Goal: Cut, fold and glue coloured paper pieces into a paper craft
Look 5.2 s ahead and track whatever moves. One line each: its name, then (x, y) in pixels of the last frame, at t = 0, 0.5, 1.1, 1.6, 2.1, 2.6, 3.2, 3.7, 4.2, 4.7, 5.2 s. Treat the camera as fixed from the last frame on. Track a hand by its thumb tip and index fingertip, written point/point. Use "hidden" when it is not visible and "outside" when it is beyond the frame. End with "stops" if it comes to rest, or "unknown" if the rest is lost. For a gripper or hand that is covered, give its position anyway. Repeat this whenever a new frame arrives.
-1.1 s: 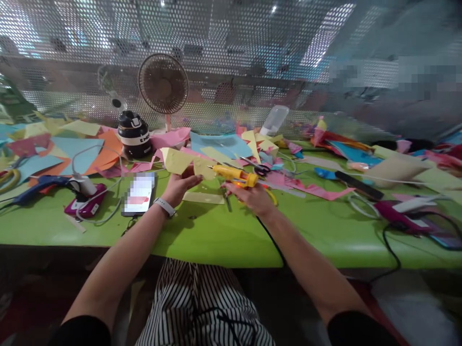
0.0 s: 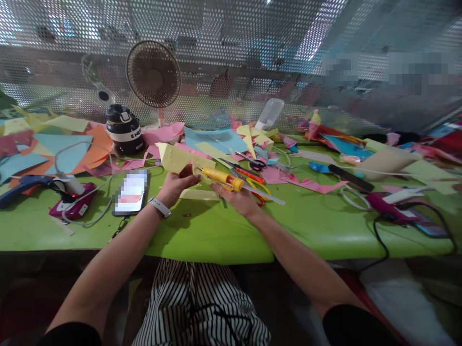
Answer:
folded yellow paper craft: (188, 161) (187, 160) (185, 159) (177, 156) (173, 156) (170, 155) (171, 155) (171, 155) (173, 156) stops
yellow glue gun: (225, 179) (224, 179) (225, 182) (250, 183) (258, 188) stops
metal tweezers: (224, 202) (224, 202) (224, 202) (224, 202) (223, 201) (211, 186) (216, 189) (217, 185) (218, 183) stops
left hand: (202, 178)/(200, 169) (202, 177)/(200, 169) (201, 177)/(198, 168) (192, 170)/(187, 161) (188, 168)/(184, 160) (186, 167)/(182, 160) (186, 167)/(182, 159) (186, 167)/(180, 160) (187, 167)/(183, 160) stops
right hand: (210, 185)/(215, 188) (211, 184)/(213, 186) (214, 184)/(223, 190) (255, 189)/(252, 178) (222, 189)/(217, 194) (229, 183)/(225, 181) (228, 184)/(223, 182) (210, 185)/(213, 189) (202, 183)/(201, 184) stops

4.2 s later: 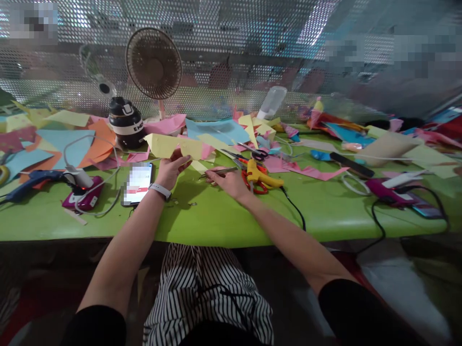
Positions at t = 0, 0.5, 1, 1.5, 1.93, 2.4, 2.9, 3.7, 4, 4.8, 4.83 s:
metal tweezers: (222, 171) (223, 171) (224, 171) (231, 165) (231, 167) (222, 172) (224, 167) (223, 167) (223, 167) (227, 155) (227, 155)
right hand: (206, 172)/(204, 174) (207, 172)/(205, 175) (207, 172)/(205, 175) (214, 164)/(212, 167) (216, 166)/(216, 172) (206, 174)/(205, 177) (209, 166)/(208, 169) (207, 165)/(206, 170) (210, 162)/(209, 168) (215, 154)/(215, 161) (215, 154)/(215, 161)

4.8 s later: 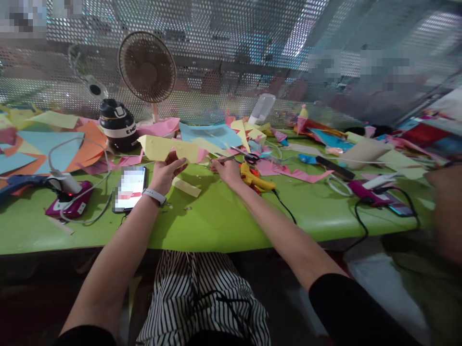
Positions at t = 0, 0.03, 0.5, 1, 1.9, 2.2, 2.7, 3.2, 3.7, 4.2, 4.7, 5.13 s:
folded yellow paper craft: (170, 149) (170, 149) (173, 150) (186, 152) (185, 153) (185, 153) (185, 153) (183, 154) (192, 156) (193, 159) (207, 145) (215, 136)
metal tweezers: (222, 160) (222, 160) (231, 156) (218, 157) (216, 158) (216, 158) (216, 159) (218, 158) (226, 163) (225, 161) (239, 156) (248, 148)
left hand: (187, 161)/(183, 154) (187, 161)/(183, 154) (189, 162)/(183, 155) (199, 166)/(195, 159) (200, 166)/(195, 158) (201, 167)/(196, 157) (199, 165)/(195, 158) (193, 161)/(188, 160) (197, 165)/(194, 164) (202, 165)/(198, 166) (206, 176)/(199, 154) (179, 152)/(175, 153)
right hand: (210, 158)/(210, 166) (210, 158)/(210, 166) (221, 149)/(219, 156) (216, 149)/(212, 156) (218, 153)/(213, 157) (218, 152)/(213, 157) (218, 153)/(213, 158) (223, 152)/(217, 156) (210, 158)/(213, 149) (208, 161)/(211, 151) (224, 151)/(226, 143) (235, 139)/(235, 135)

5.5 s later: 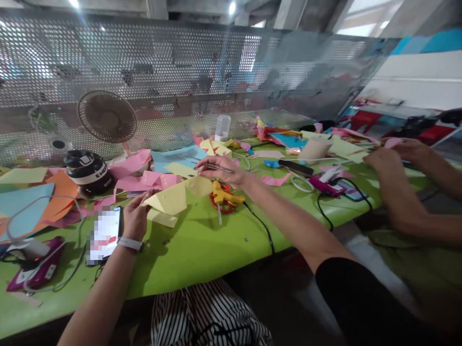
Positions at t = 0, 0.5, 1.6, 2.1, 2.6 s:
folded yellow paper craft: (182, 193) (199, 122) (188, 155) stops
metal tweezers: (219, 168) (217, 125) (200, 138) (161, 183) (163, 188)
pink paper sheet: (148, 182) (148, 182) (148, 182) (148, 182) (138, 182)
folded pink paper piece: hidden hidden (192, 140) (200, 150) (200, 150)
left hand: (153, 193)/(151, 193) (151, 193)/(150, 194) (148, 191)/(151, 198) (151, 192)/(157, 204) (154, 194)/(159, 205)
right hand: (201, 175)/(196, 168) (213, 122)/(210, 117) (199, 139)/(196, 138) (162, 189)/(157, 184) (163, 190)/(157, 189)

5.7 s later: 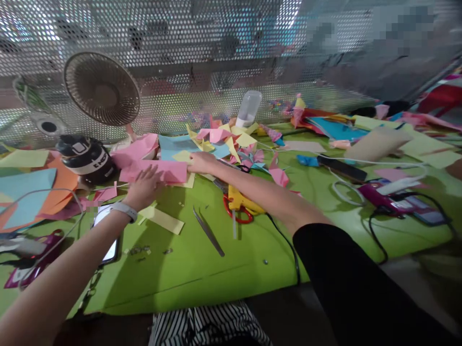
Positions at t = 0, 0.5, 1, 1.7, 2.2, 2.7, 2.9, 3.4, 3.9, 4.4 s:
pink paper sheet: (155, 172) (130, 172) stops
long yellow paper piece: (184, 157) (181, 140) (171, 171) (160, 175) (166, 178) (167, 179) (166, 178) (171, 175) (165, 178) (165, 178)
yellow paper triangle: (232, 148) (232, 148) (232, 148) (232, 148) (232, 148) (232, 148) (232, 148) (244, 147) (211, 169) (164, 153)
left hand: (163, 181)/(165, 171) (167, 197)/(164, 182) (164, 191)/(164, 183) (150, 183)/(161, 178) (171, 189)/(168, 177) (169, 189)/(166, 176) (169, 189)/(166, 176) (177, 184)/(169, 169) (212, 145)/(214, 147) (159, 140)/(155, 144)
right hand: (186, 170)/(187, 163) (186, 157)/(184, 157) (187, 170)/(179, 167) (205, 163)/(200, 161) (206, 162)/(205, 160) (191, 172)/(188, 166) (194, 171)/(194, 168) (261, 163)/(261, 165) (232, 177)/(233, 180) (271, 163)/(269, 165)

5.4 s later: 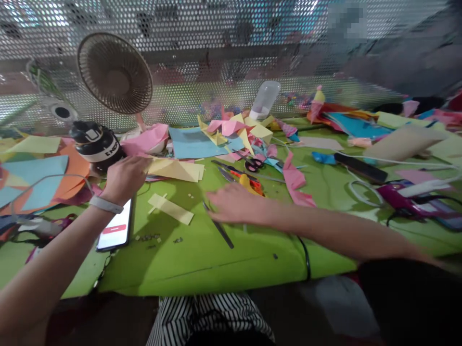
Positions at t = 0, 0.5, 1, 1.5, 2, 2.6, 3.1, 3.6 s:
metal tweezers: (219, 227) (198, 211) (164, 243) stops
yellow paper triangle: (150, 159) (139, 185) (184, 212) (189, 236) (195, 229) (197, 224) stops
left hand: (144, 169)/(153, 161) (134, 189)/(139, 180) (168, 237)/(177, 224) (177, 248)/(187, 238) (191, 243)/(192, 239) (188, 232)/(186, 233) (189, 232)/(185, 234) (192, 229)/(185, 234)
right hand: (207, 210)/(208, 200) (206, 210)/(199, 203) (204, 214)/(203, 180) (208, 241)/(200, 236) (209, 235)/(207, 236) (205, 230)/(208, 231) stops

